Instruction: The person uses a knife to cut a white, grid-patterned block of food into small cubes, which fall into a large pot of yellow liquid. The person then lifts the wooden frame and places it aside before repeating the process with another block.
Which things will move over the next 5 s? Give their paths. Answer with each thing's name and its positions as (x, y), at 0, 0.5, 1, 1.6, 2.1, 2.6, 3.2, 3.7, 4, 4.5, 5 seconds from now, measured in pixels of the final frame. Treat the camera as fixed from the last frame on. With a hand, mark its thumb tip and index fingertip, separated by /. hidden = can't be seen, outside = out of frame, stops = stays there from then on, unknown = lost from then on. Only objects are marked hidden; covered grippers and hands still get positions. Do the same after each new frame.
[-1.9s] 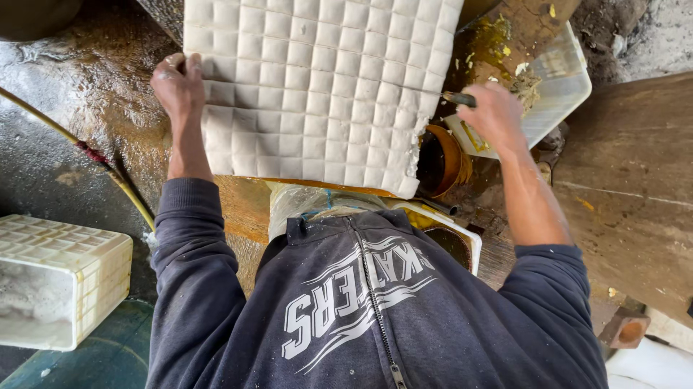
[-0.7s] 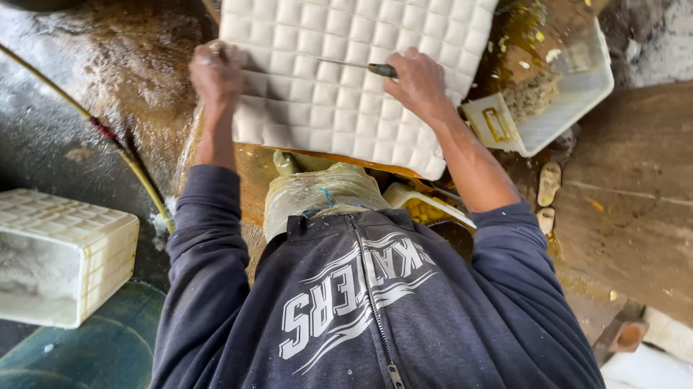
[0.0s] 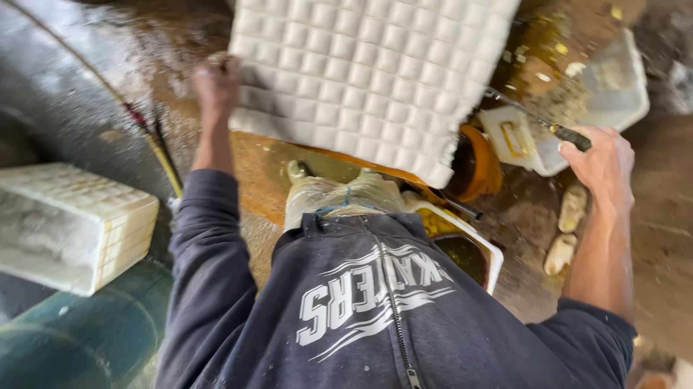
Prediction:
knife with dark handle: (539, 119) (267, 60) (440, 115) (380, 101) (315, 96) (483, 149) (291, 110) (353, 130) (446, 161) (489, 179) (482, 153)
left hand: (235, 57)/(233, 63) (255, 67)/(249, 67) (236, 60)/(237, 68) (242, 79)/(243, 83) (248, 86)/(245, 89) (229, 82)/(230, 89) (242, 102)/(238, 100) (228, 101)/(227, 100) (221, 107)/(208, 102) (275, 173)/(266, 172) (360, 173)/(363, 180)
right hand: (554, 143)/(557, 130) (308, 76)/(313, 70) (466, 135)/(470, 121) (420, 128)/(420, 112) (346, 116)/(351, 105) (503, 167)/(504, 154) (334, 131)/(333, 115) (389, 153)/(392, 139) (466, 178)/(469, 166) (514, 198)/(514, 186) (505, 182)/(505, 173)

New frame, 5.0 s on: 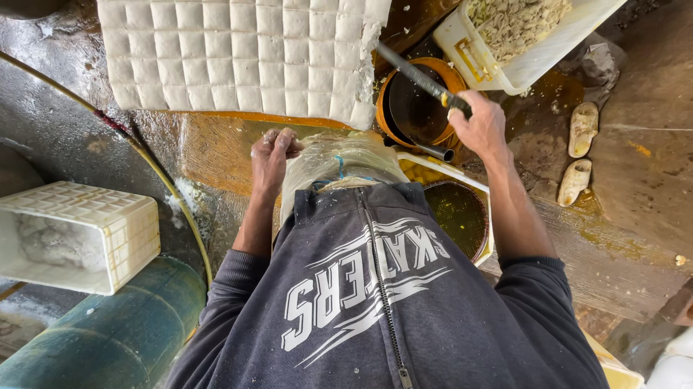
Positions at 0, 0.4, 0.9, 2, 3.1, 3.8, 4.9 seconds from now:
knife with dark handle: (424, 81) (427, 55) (421, 66) (464, 72) (249, 184) (257, 188) (254, 183)
crumbled white tofu scraps: (366, 70) (366, 70) (363, 52) hidden (371, 79) (378, 90) (394, 37)
left hand: (286, 131)/(295, 139) (309, 122)/(316, 122) (360, 73)/(350, 34) (473, 27)/outside (201, 165)/(218, 162) (211, 172)/(226, 170) (206, 167)/(222, 165)
right hand: (455, 110)/(455, 99) (461, 74)/(463, 71) (456, 83)/(455, 73) (461, 122)/(452, 114) (373, 78)/(379, 69) (379, 80)/(384, 85) (384, 34)/(397, 28)

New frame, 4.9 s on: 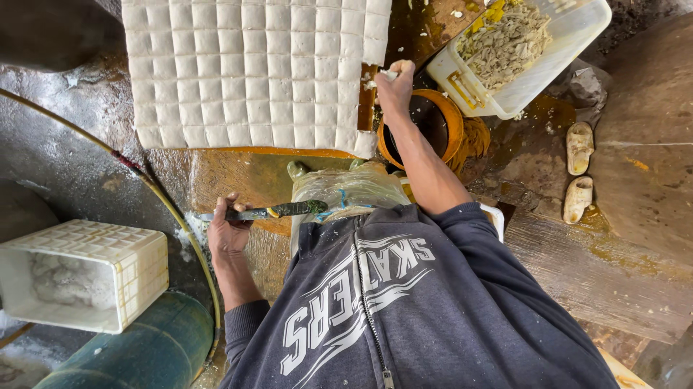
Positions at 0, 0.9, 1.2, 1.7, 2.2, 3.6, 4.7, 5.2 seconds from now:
knife with dark handle: (262, 213) (418, 92) (438, 38) (472, 21) stops
white grid-patterned tofu block: (251, 56) (251, 56) (251, 56) (251, 56) (251, 56) outside outside outside
yellow-stained wooden board: (271, 151) (271, 151) (271, 151) (271, 151) (271, 151) (252, 104) outside outside
small white tofu cube: (365, 144) (365, 144) (365, 144) (365, 144) (370, 140) (216, 22) hidden hidden
left hand: (217, 199)/(232, 197) (325, 79)/(324, 57) (232, 119)/(230, 103) (134, 182)/(137, 176) (131, 152)/(136, 147) (124, 76)/(148, 62) outside outside
right hand: (379, 74)/(390, 68) (419, 116)/(414, 106) (427, 29)/(438, 16) (390, 127)/(395, 123) (379, 142)/(401, 130) (406, 108)/(399, 95) outside outside

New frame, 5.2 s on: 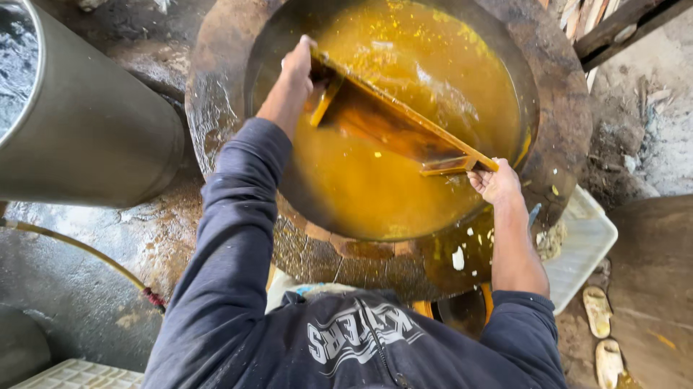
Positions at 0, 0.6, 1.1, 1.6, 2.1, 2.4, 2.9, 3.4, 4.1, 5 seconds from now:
yellow-stained wooden board: (392, 121) (353, 165) (312, 178) (220, 288) outside outside outside outside outside outside
left hand: (315, 33)/(320, 45) (300, 84)/(300, 87) (207, 195)/(224, 180) outside outside outside outside outside outside outside
right hand: (493, 152)/(473, 157) (420, 238)/(413, 240) (427, 259)/(419, 256) (382, 230)/(374, 222) outside outside outside outside outside outside

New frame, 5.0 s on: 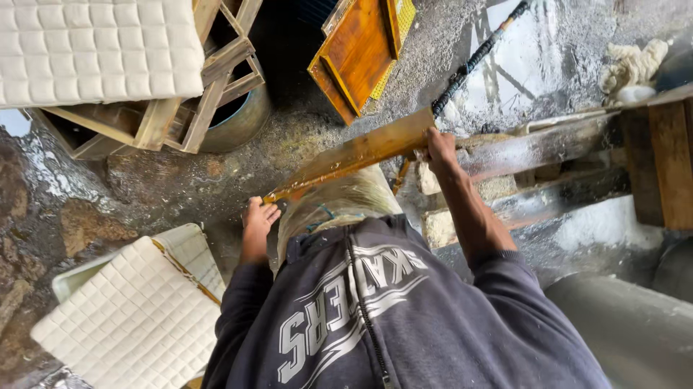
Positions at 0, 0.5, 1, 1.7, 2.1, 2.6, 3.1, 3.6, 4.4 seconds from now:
yellow-stained wooden board: (355, 157) (426, 39) (339, 57) (272, 17) hidden hidden hidden hidden hidden
white grid-patterned tofu block: (92, 38) (92, 38) (92, 38) outside outside (52, 29) (87, 190) outside outside
left hand: (259, 188)/(265, 189) (294, 240)/(290, 244) (242, 233)/(247, 232) (99, 127)/(126, 131) (78, 103)/(103, 112) (67, 120)/(88, 130) (115, 282)/(129, 283) outside outside
right hand: (425, 124)/(421, 135) (385, 66)/(402, 65) (298, 49)/(303, 54) outside outside outside outside/(11, 37) (62, 369)/(81, 336) outside

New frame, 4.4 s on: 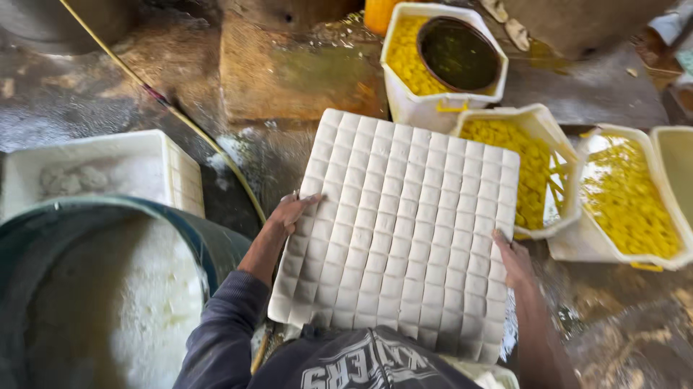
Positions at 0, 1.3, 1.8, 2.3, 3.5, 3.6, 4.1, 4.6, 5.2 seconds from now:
white grid-patterned tofu block: (398, 236) outside outside outside outside stops
left hand: (319, 197)/(316, 196) outside outside outside outside outside outside outside outside
right hand: (493, 227)/(493, 232) outside outside outside outside outside outside outside outside

